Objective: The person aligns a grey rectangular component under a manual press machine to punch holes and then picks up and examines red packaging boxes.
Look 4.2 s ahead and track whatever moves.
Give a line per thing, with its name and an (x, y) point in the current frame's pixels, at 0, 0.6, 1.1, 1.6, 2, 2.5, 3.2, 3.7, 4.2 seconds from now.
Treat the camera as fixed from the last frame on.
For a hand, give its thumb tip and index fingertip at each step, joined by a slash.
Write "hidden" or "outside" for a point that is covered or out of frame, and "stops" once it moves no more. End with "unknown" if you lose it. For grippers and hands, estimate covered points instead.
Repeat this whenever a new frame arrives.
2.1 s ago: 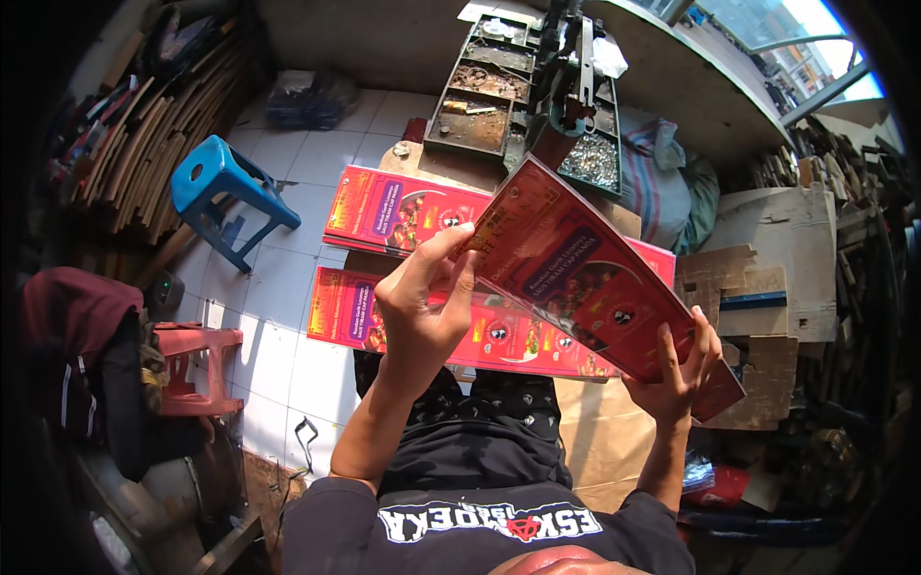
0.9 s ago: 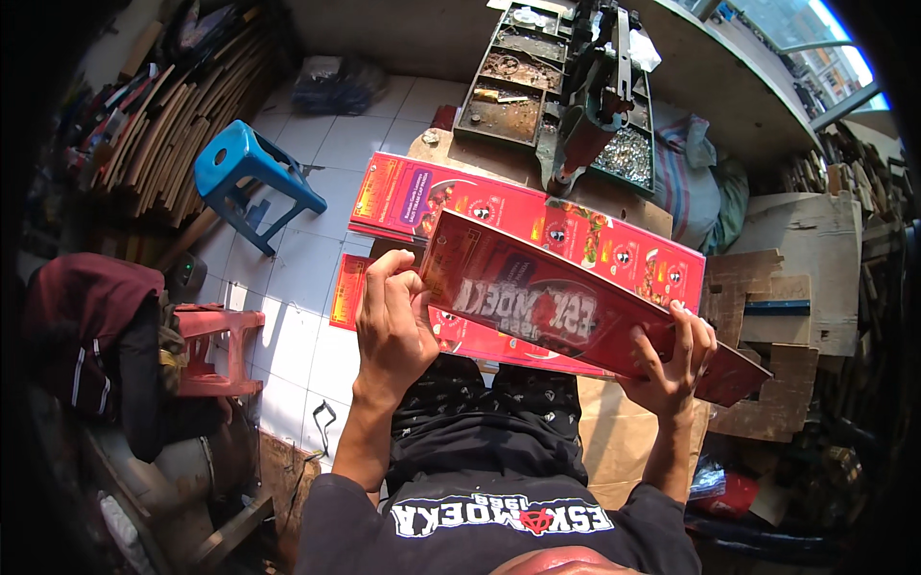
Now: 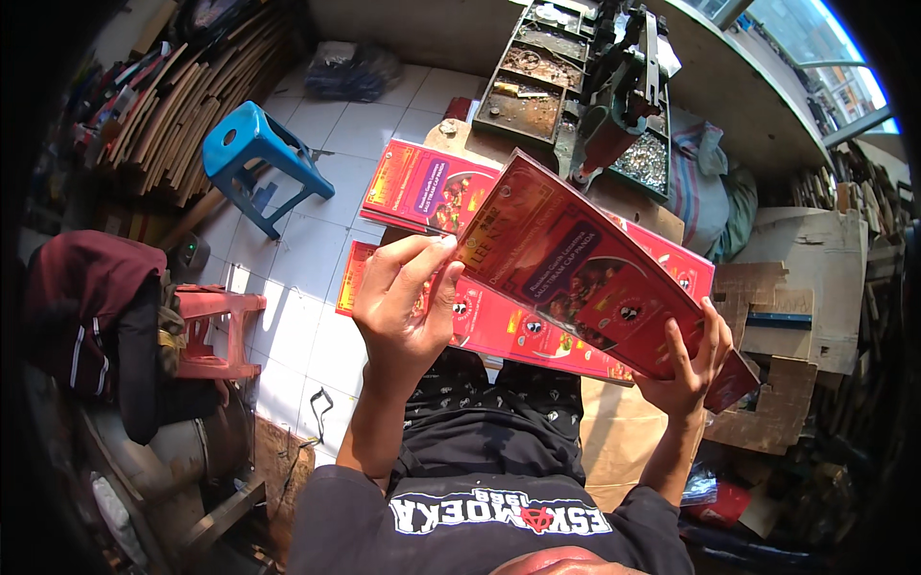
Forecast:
long red printed card with grey back: (604, 280) (590, 295) (588, 300) (580, 313) (576, 316) (592, 293) (597, 299) (588, 307) (585, 311)
left hand: (452, 263)/(446, 241) (451, 253)/(450, 222) (456, 265)/(450, 239) (441, 263)/(435, 254) (433, 258)/(427, 259) (374, 247)/(369, 245) (468, 269)/(469, 261) (468, 264)/(460, 236) (462, 271)/(467, 245)
right hand: (635, 360)/(668, 319) (637, 353)/(664, 324) (639, 356)/(665, 329) (648, 352)/(646, 342) (634, 356)/(638, 341) (620, 368)/(657, 325) (627, 368)/(659, 332) (624, 368)/(656, 339) (631, 365)/(651, 344)

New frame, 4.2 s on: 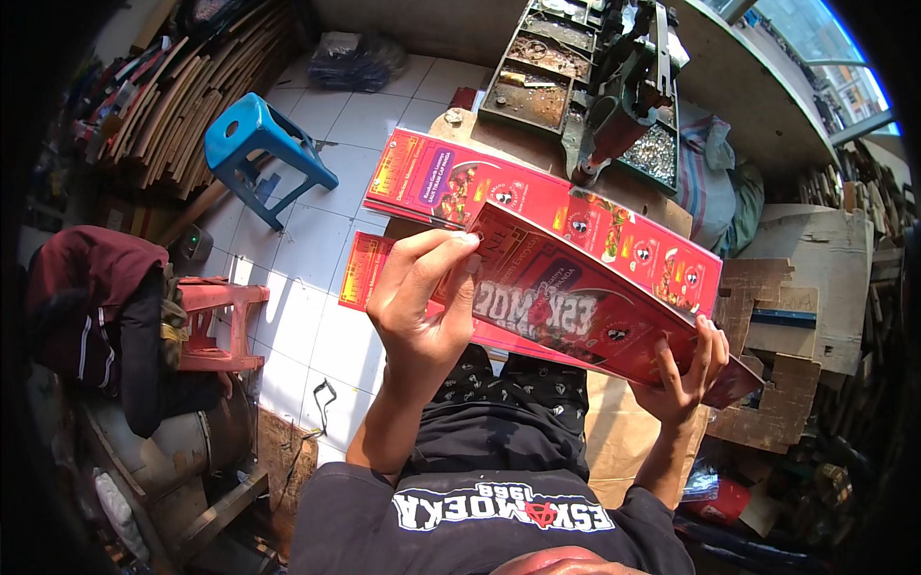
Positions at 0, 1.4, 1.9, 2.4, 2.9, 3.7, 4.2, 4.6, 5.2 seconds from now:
long red printed card with grey back: (593, 305) (600, 318) (600, 316) (592, 319) (587, 322) (591, 315) (607, 294) stops
left hand: (468, 263)/(473, 236) (467, 276)/(477, 259) (472, 276)/(472, 255) (474, 274)/(458, 214) (467, 281)/(461, 222) (469, 267)/(467, 232) (479, 259)/(477, 244) (486, 263)/(481, 249) (480, 261)/(479, 255)
right hand: (637, 360)/(658, 339) (660, 358)/(667, 349) (641, 360)/(669, 344) (638, 371)/(657, 343) (634, 372)/(654, 343) (635, 371)/(657, 339) (637, 366)/(667, 333) (639, 365)/(667, 335) (632, 369)/(665, 334)

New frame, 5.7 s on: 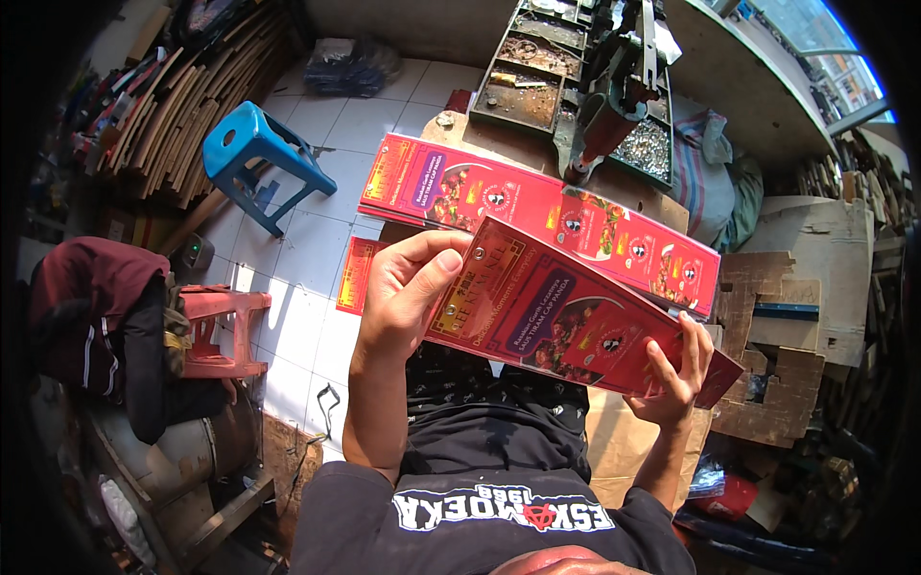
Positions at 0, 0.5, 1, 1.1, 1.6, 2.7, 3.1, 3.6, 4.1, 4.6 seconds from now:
long red printed card with grey back: (583, 319) (581, 318) (614, 306) (618, 306) (606, 310) (620, 293) (620, 294) (619, 301) (617, 309) (606, 305)
left hand: (450, 256)/(469, 239) (448, 258)/(470, 245) (523, 234)/(524, 207) (533, 228)/(533, 203) (549, 229)/(549, 179) (574, 197)/(555, 162) (571, 199)/(554, 166) (568, 205)/(554, 169) (565, 224)/(563, 189) (541, 200)/(533, 169)
right hand: (630, 380)/(648, 342) (630, 382)/(647, 340) (633, 375)/(655, 332) (629, 376)/(656, 331) (632, 421)/(647, 358) (645, 343)/(638, 334) (644, 341)/(635, 334) (644, 343)/(635, 333) (641, 382)/(639, 365) (630, 352)/(635, 322)

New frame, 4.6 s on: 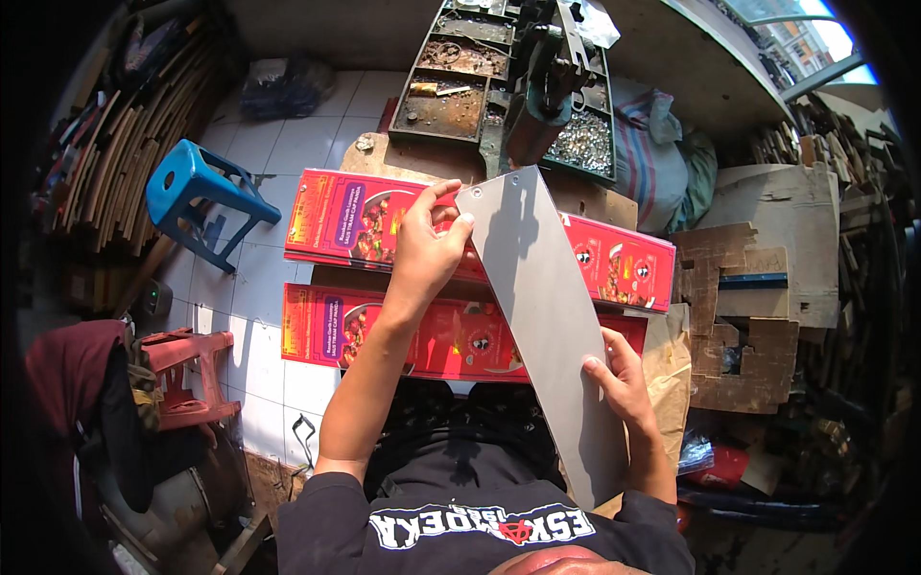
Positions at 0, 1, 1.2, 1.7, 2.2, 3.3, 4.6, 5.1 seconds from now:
long red printed card with grey back: (554, 319) (551, 318) (552, 323) (549, 323) (537, 356) (505, 246) (499, 240) (494, 235)
left hand: (471, 218)/(461, 184) (469, 212)/(457, 183) (469, 212)/(457, 182) (449, 237)/(446, 213) (467, 280)/(483, 272) (335, 290)/(306, 267) (356, 264)/(293, 224) (281, 307)/(277, 297)
right hand: (587, 361)/(589, 328) (586, 353)/(583, 325) (586, 354)/(584, 326) (590, 377)/(592, 342) (605, 410)/(607, 379) (500, 293)/(505, 265) (635, 306)/(671, 290) (631, 340)/(643, 328)

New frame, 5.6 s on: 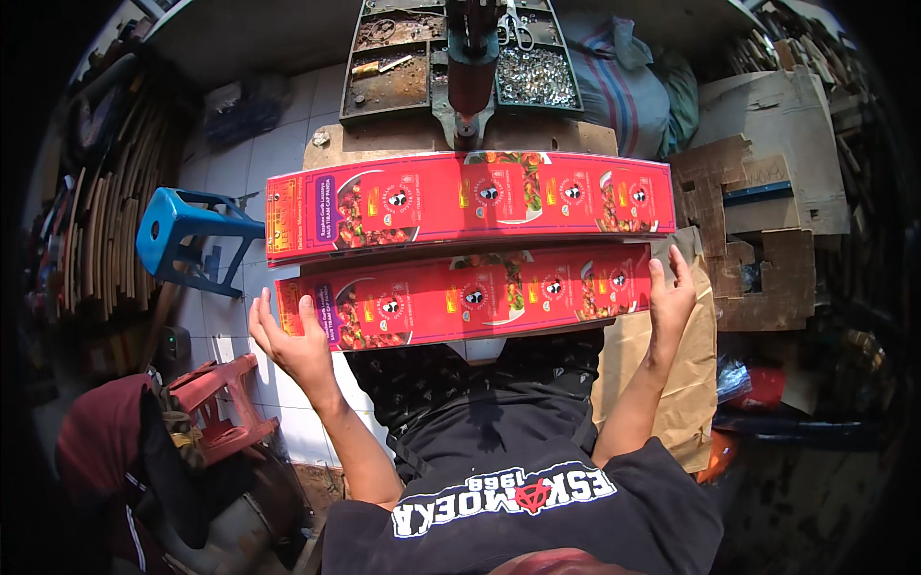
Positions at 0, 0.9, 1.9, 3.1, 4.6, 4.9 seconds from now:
left hand: (300, 300)/(266, 290) (365, 289)/(326, 278) stops
right hand: (656, 261)/(669, 249) (529, 84)/(535, 79) (539, 86)/(532, 83) (535, 72)/(526, 67) (478, 116)/(478, 113) (525, 120)/(520, 113)

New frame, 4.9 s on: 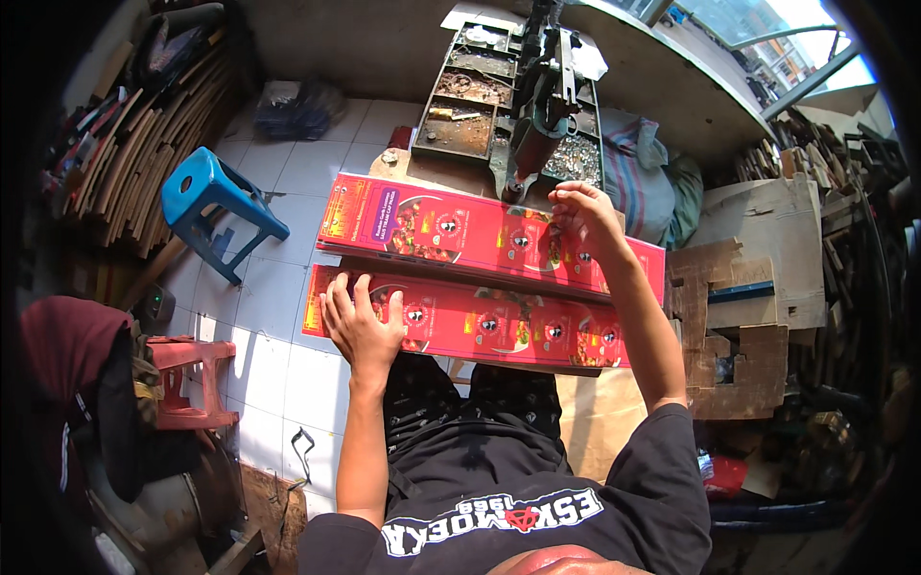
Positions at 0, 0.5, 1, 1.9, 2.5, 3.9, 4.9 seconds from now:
thin bunch of long red printed cards: (475, 321) (475, 321) (475, 321) (476, 329) (474, 350) (495, 284) (519, 282)
left hand: (395, 294)/(364, 277) (394, 296)/(364, 277) (393, 297)/(365, 278) (324, 303)/(311, 283) (294, 318)/(295, 306) (264, 257)/(271, 253) (339, 243)/(349, 227)
right hand: (561, 191)/(558, 185) (541, 216)/(529, 189) (537, 219)/(527, 191) (671, 294)/(657, 289) (645, 355)/(639, 358) (692, 311)/(673, 303) (695, 334)/(688, 328)

